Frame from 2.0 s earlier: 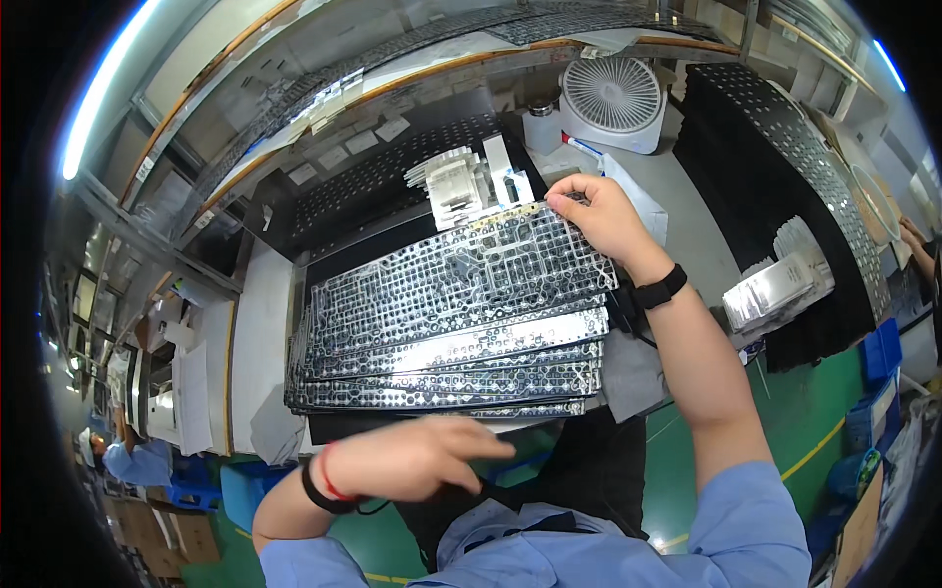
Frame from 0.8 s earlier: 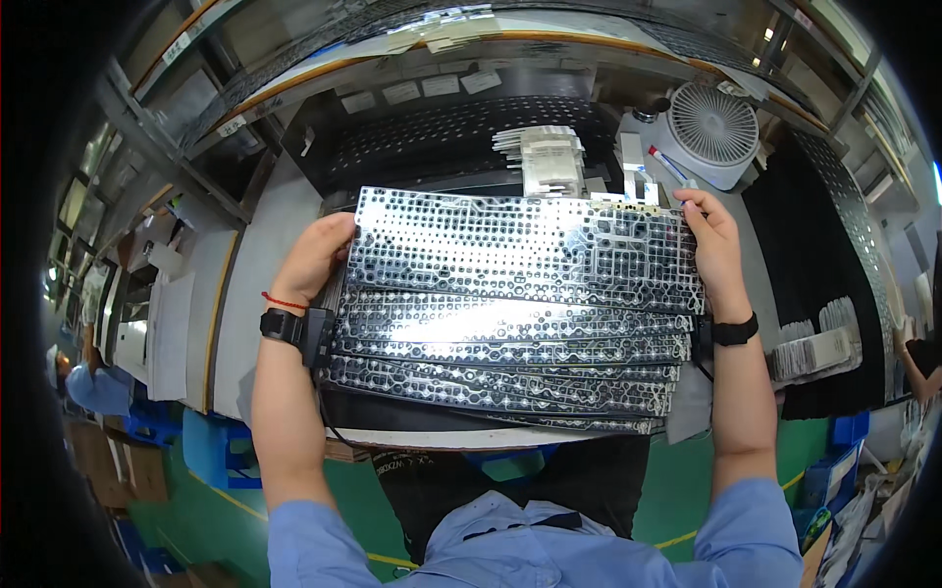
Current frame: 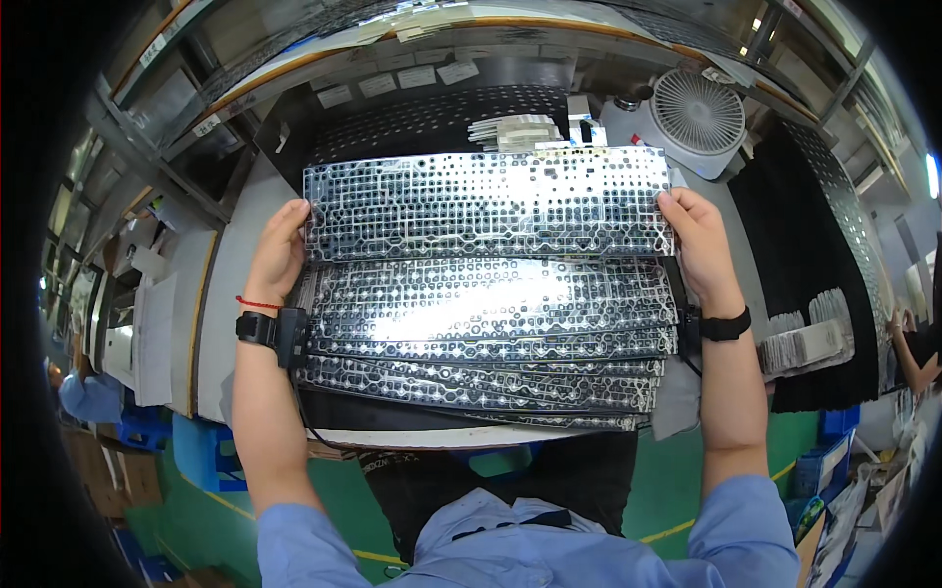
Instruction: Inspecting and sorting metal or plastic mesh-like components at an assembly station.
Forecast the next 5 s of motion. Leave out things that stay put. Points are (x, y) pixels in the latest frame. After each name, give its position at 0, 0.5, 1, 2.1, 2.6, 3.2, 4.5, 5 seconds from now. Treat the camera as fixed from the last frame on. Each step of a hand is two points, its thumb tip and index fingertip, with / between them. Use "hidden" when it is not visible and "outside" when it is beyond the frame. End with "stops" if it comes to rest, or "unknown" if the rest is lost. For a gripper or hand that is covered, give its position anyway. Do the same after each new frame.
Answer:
keyboard membrane circuit sheet: (489, 206) (486, 209) (464, 171) (437, 119) (437, 119) (437, 119) hidden hidden
keyboard membrane circuit sheet: (493, 301) (493, 301) (493, 301) (481, 239) (481, 210) (480, 211) (436, 119) (436, 119)
keyboard membrane circuit sheet: hidden hidden hidden (481, 318) (481, 318) (481, 318) (485, 285) (489, 267)
right hand: (663, 194)/(655, 208) (669, 200)/(665, 183) (660, 202)/(662, 169) (655, 202)/(650, 207) (658, 199)/(653, 212) (684, 191)/(671, 191) (633, 242)/(633, 240) (648, 216)/(645, 219)

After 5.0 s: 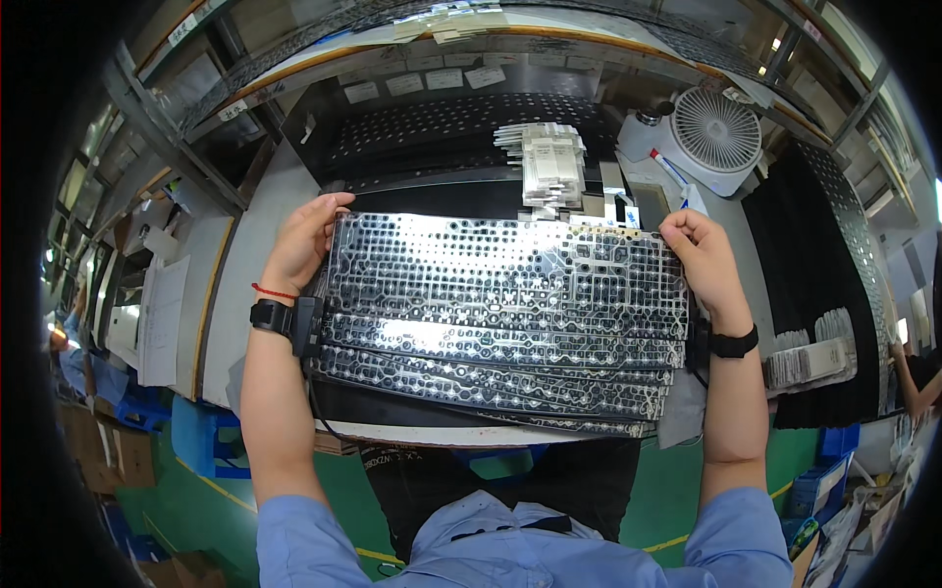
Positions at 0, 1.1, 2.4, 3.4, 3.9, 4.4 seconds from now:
keyboard membrane circuit sheet: (508, 270) (499, 207) (509, 211) (464, 118) stops
keyboard membrane circuit sheet: hidden (500, 313) (500, 313) (502, 285) (512, 239) (502, 200)
right hand: (664, 229)/(661, 232) (675, 213)/(666, 225) (681, 216)/(686, 184) (649, 248)/(648, 244) (669, 220)/(665, 223) (675, 214)/(668, 223)

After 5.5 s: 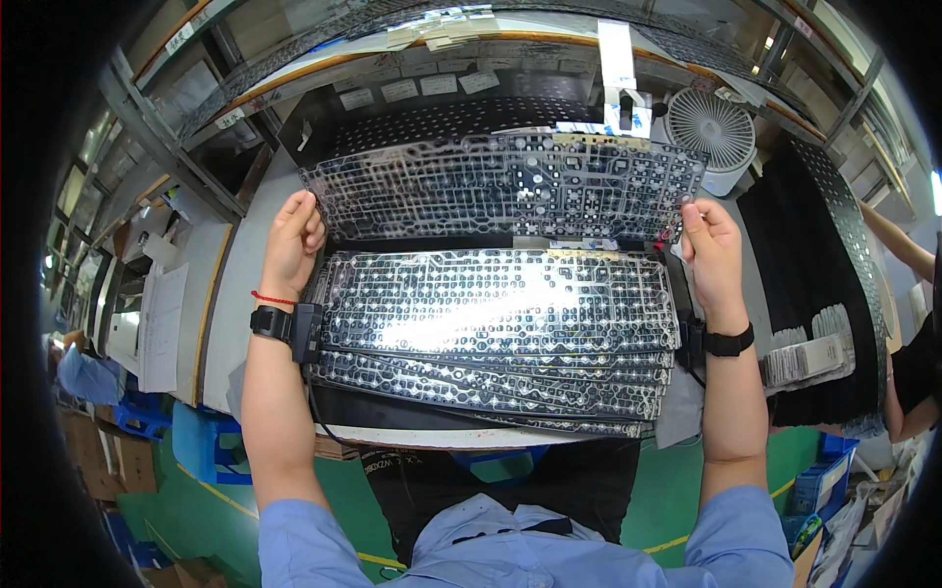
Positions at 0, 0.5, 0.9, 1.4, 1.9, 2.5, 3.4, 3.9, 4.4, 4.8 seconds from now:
keyboard membrane circuit sheet: (500, 185) (504, 222) (501, 195) (504, 197) (463, 126) (463, 126) (463, 126) (463, 126) (463, 126) hidden
keyboard membrane circuit sheet: (495, 301) (495, 301) (495, 301) (495, 301) (495, 301) (506, 269) (500, 204) (497, 224) (507, 220) (469, 139)
left hand: (306, 199)/(318, 198) (333, 204)/(343, 198) (324, 199)/(335, 196) (323, 199)/(336, 197) (305, 192)/(317, 181) (328, 201)/(346, 195) (323, 199)/(332, 202) (307, 194)/(321, 193) (332, 205)/(342, 204) (306, 195)/(318, 184)
right hand: (691, 205)/(679, 216) (673, 217)/(676, 187) (676, 216)/(678, 183) (675, 216)/(673, 195) (650, 247)/(648, 227) (660, 229)/(657, 230) (676, 212)/(667, 221) (696, 205)/(685, 207) (677, 217)/(681, 185) (669, 222)/(670, 194)

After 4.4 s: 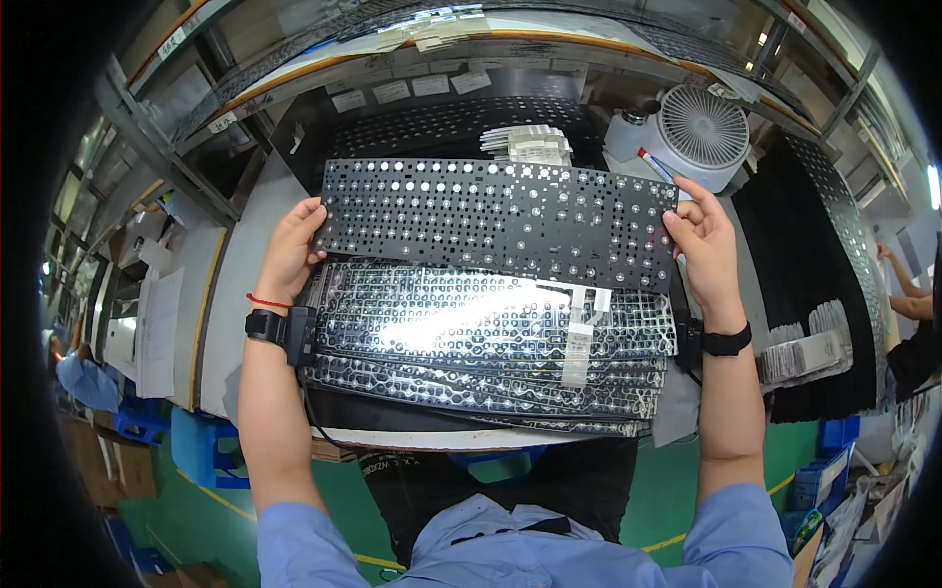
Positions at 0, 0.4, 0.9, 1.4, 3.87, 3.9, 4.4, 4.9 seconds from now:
keyboard membrane circuit sheet: (497, 220) (458, 139) (450, 130) (450, 130) hidden hidden hidden hidden
keyboard membrane circuit sheet: (493, 315) (493, 315) (495, 293) (505, 277) (448, 127) stops
keyboard membrane circuit sheet: hidden hidden hidden hidden (490, 302) (490, 296) (494, 259) (483, 249)
left hand: (322, 209)/(332, 207) (296, 199)/(308, 188) (304, 199)/(321, 196) (324, 210)/(342, 210) (306, 201)/(324, 194) (308, 202)/(326, 195) (328, 215)/(334, 208) (273, 191)/(286, 186)
right hand: (668, 214)/(672, 181) (660, 219)/(661, 191) (641, 249)/(640, 246) (657, 221)/(654, 223) (635, 263)/(633, 261) (636, 258)/(635, 257) (646, 230)/(645, 231) (645, 228)/(635, 213)

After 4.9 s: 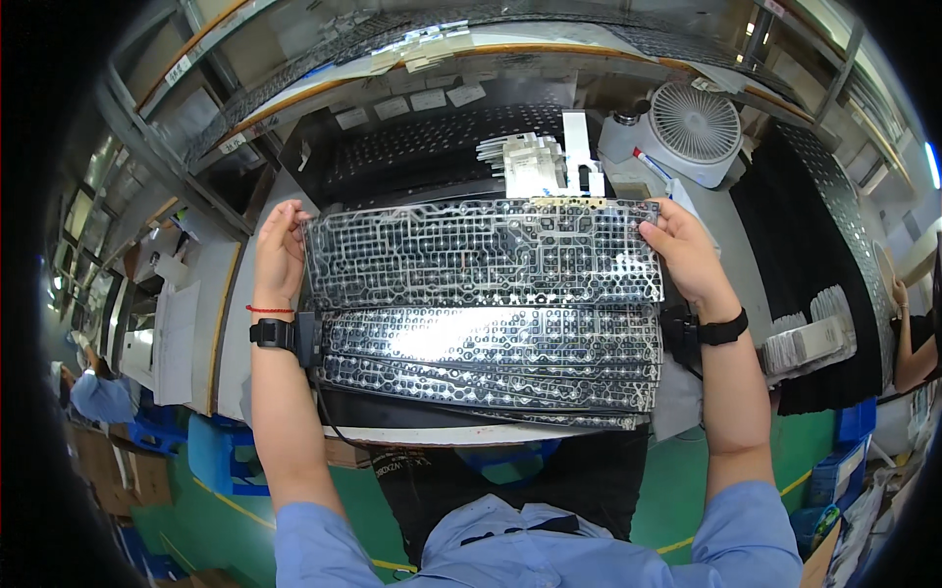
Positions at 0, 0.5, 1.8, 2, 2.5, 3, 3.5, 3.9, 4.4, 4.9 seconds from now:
keyboard membrane circuit sheet: (483, 253) (501, 273) (508, 240) (514, 228) (505, 231) (493, 229) (485, 220) (490, 194) (496, 226) (451, 138)
left hand: (286, 205)/(298, 200) (366, 245)/(377, 213) (352, 186)/(362, 184) (330, 203)/(350, 209) (340, 215)/(348, 224) (330, 209)/(341, 215) (323, 207)/(335, 211) (306, 204)/(322, 213) (341, 216)/(349, 213) (309, 205)/(321, 197)
right hand: (639, 226)/(629, 212) (632, 225)/(619, 213) (643, 208)/(637, 200) (650, 207)/(644, 199) (667, 198)/(645, 203) (665, 197)/(644, 203) (650, 208)/(643, 223) (671, 197)/(659, 212) (657, 209)/(660, 184) (637, 233)/(639, 227)

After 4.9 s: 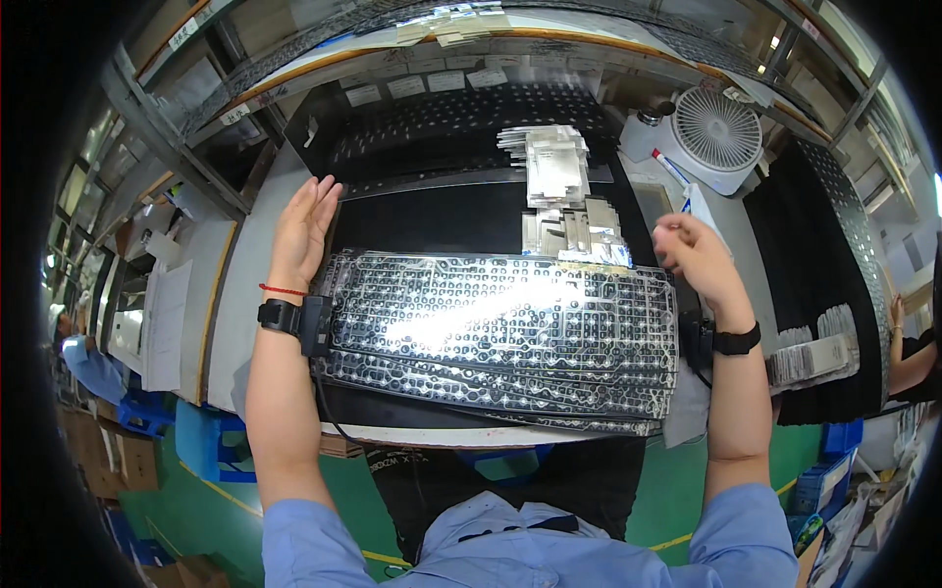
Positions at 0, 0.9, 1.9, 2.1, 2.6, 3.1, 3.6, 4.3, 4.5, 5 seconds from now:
keyboard membrane circuit sheet: (502, 312) (502, 312) (504, 204) (504, 201) (511, 221) (515, 216) (468, 124) stops
keyboard membrane circuit sheet: hidden hidden (504, 314) (504, 314) (504, 314) (504, 314) (504, 314) (504, 314) (504, 316) (508, 280)
left hand: (310, 185)/(323, 177) (339, 199)/(358, 196) (332, 193)/(345, 196) (330, 193)/(343, 196) (324, 189)/(338, 188) (343, 201)/(351, 203) (314, 188)/(322, 177) (322, 192)/(335, 185) (322, 192)/(336, 186) (344, 201)/(360, 196)
right hand: (656, 236)/(657, 229) (640, 293)/(637, 277) (673, 210)/(663, 217) (676, 213)/(666, 223) (702, 203)/(691, 204) (681, 212)/(685, 181) (659, 235)/(663, 237) (638, 315)/(656, 278) (641, 318)/(660, 289) (653, 253)/(663, 256)

